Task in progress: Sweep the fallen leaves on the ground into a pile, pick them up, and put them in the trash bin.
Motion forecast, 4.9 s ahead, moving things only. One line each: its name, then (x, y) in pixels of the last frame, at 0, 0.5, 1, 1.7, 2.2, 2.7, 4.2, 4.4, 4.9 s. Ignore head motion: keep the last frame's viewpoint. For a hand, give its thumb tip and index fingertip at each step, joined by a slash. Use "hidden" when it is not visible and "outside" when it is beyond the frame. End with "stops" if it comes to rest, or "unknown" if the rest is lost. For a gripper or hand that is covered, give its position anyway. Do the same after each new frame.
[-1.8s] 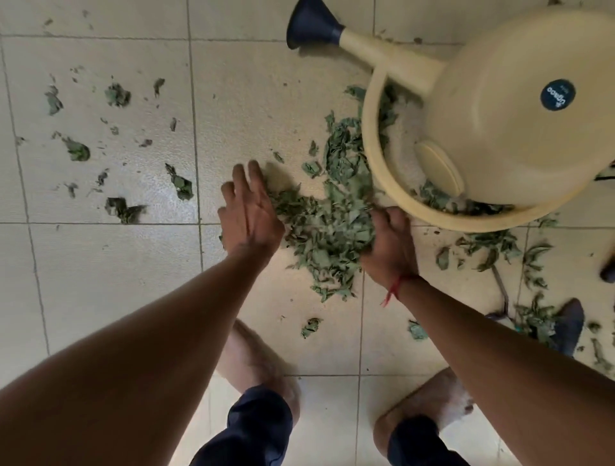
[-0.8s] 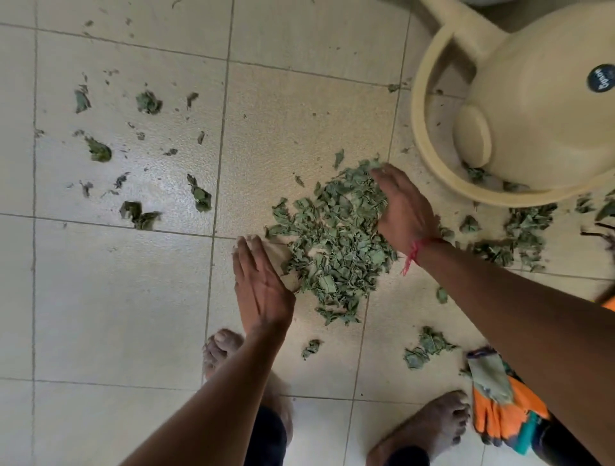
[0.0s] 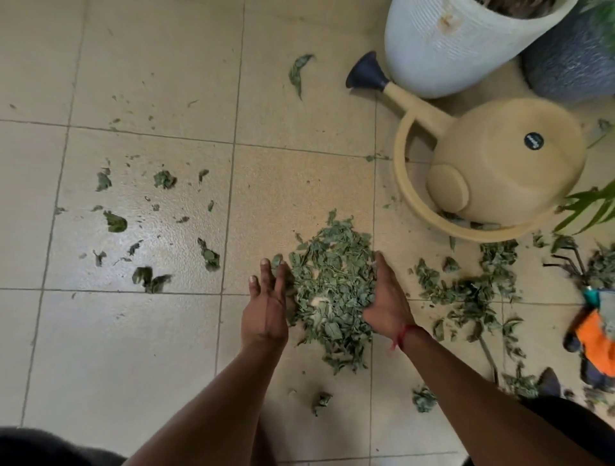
large pile of green leaves: (332, 288) (338, 282) (336, 280) (333, 293) (340, 278) (98, 166) outside outside outside
left hand: (266, 312)/(282, 257) (263, 309)/(288, 251) (308, 381)/(260, 337) (326, 326)/(317, 280) (341, 330)/(324, 273) unknown
right hand: (368, 311)/(379, 251) (313, 360)/(380, 335) (386, 310)/(387, 236) (349, 311)/(325, 264) (338, 324)/(328, 257) unknown

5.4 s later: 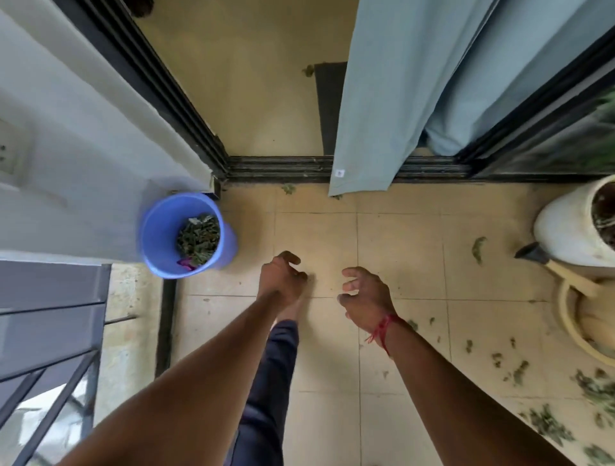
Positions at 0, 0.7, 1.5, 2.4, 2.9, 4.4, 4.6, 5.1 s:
small pile of green leaves: hidden hidden hidden hidden outside (548, 426) (516, 409) (489, 394)
small green leaf scrap: (287, 189) (290, 191) (264, 218) hidden hidden hidden hidden hidden
small green leaf scrap: (337, 197) (335, 196) (267, 215) hidden hidden hidden hidden hidden
left hand: (300, 274)/(301, 265) (292, 187)/(280, 185) (261, 217)/(265, 215) (315, 293)/(321, 280) (459, 461)/(455, 441) (433, 399)/(429, 390) (434, 401)/(426, 390) (428, 383)/(402, 368)
right hand: (341, 298)/(341, 273) (332, 200)/(341, 189) (271, 216)/(262, 212) (371, 297)/(352, 289) outside/(532, 464) (536, 434)/(558, 426) (517, 418)/(527, 392) (514, 390)/(518, 373)

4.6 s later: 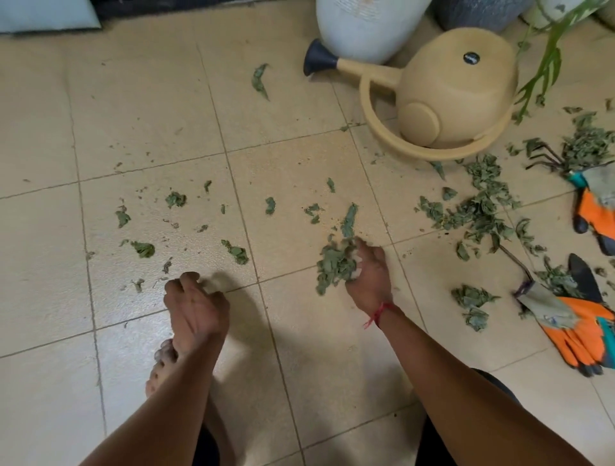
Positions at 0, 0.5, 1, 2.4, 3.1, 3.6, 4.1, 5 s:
small pile of green leaves: (337, 263) (301, 257) (301, 257) (301, 257) (301, 257) (297, 258) (283, 249) (269, 249)
left hand: (211, 293)/(196, 279) (198, 269)/(149, 259) (176, 234)/(129, 228) (188, 225)/(173, 205) (223, 270)/(174, 264) (201, 232)/(167, 212) (238, 255)/(218, 223) (239, 295)/(229, 230)
right hand: (353, 282)/(357, 240) (340, 243)/(342, 220) (327, 214)/(314, 195) (213, 209)/(183, 200) (256, 232)/(235, 233) (294, 229)/(287, 200) (326, 246)/(318, 221) (312, 270)/(306, 211)

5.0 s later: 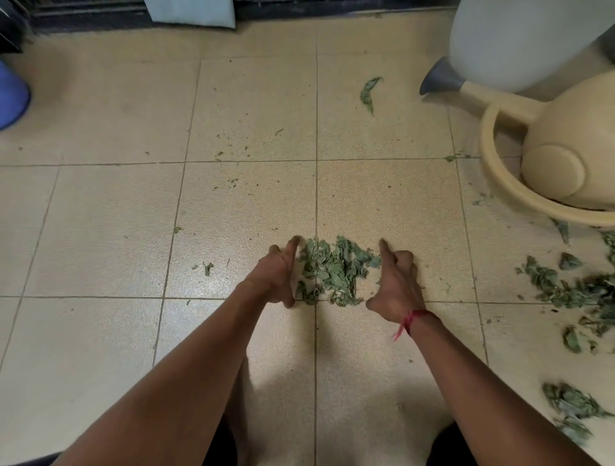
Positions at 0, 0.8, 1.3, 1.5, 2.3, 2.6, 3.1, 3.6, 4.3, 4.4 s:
small pile of green leaves: (334, 269) (330, 290) (247, 222) (193, 186) outside outside outside outside stops
left hand: (293, 307)/(300, 239) (328, 303)/(322, 277) (239, 246)/(224, 216) (178, 202)/(162, 171) outside outside outside outside outside outside
right hand: (374, 304)/(384, 239) (323, 312)/(322, 273) (244, 245)/(232, 213) (191, 206)/(174, 175) outside outside outside outside outside outside

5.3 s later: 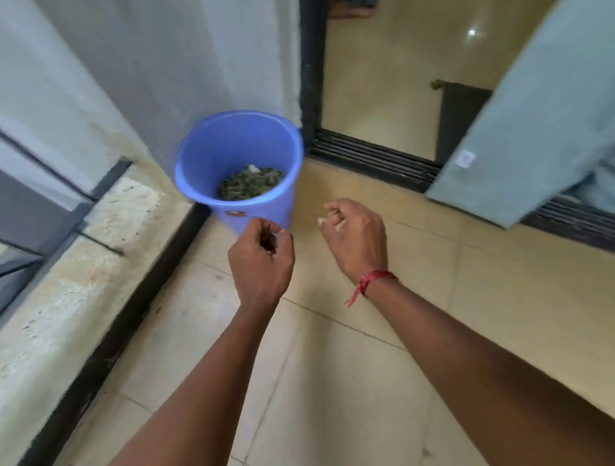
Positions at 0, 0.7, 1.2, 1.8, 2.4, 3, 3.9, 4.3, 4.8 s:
left hand: (280, 234)/(279, 236) outside outside outside outside outside outside outside outside
right hand: (323, 222)/(324, 210) outside outside outside outside outside outside outside outside

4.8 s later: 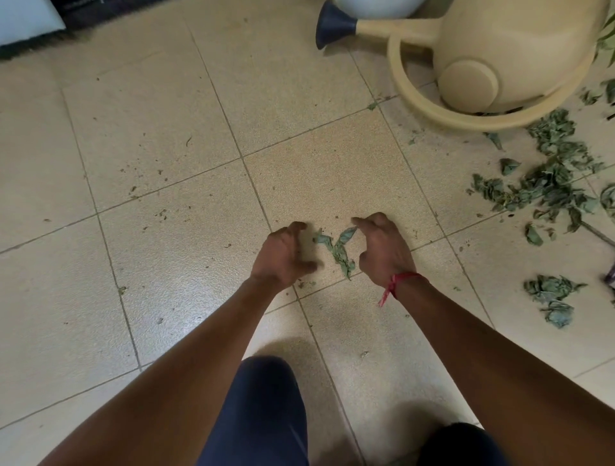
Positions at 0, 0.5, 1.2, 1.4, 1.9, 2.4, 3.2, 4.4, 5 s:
long curled green leaf: (340, 248) (334, 253) (230, 256) (154, 257) outside outside hidden hidden hidden
small clump of green leaves: (553, 297) (553, 297) (553, 297) (553, 297) (553, 297) (553, 297) (553, 297) (553, 297) (526, 228)
left hand: (323, 266)/(309, 229) (332, 255)/(330, 249) (239, 281)/(229, 264) (163, 281)/(143, 266) outside outside outside (527, 272)/(528, 240) (495, 229)/(497, 210)
right hand: (368, 252)/(355, 215) (343, 263)/(331, 246) (242, 263)/(222, 244) (168, 259)/(137, 244) outside outside (24, 206)/(17, 199) (555, 341)/(587, 324) (571, 237)/(575, 212)

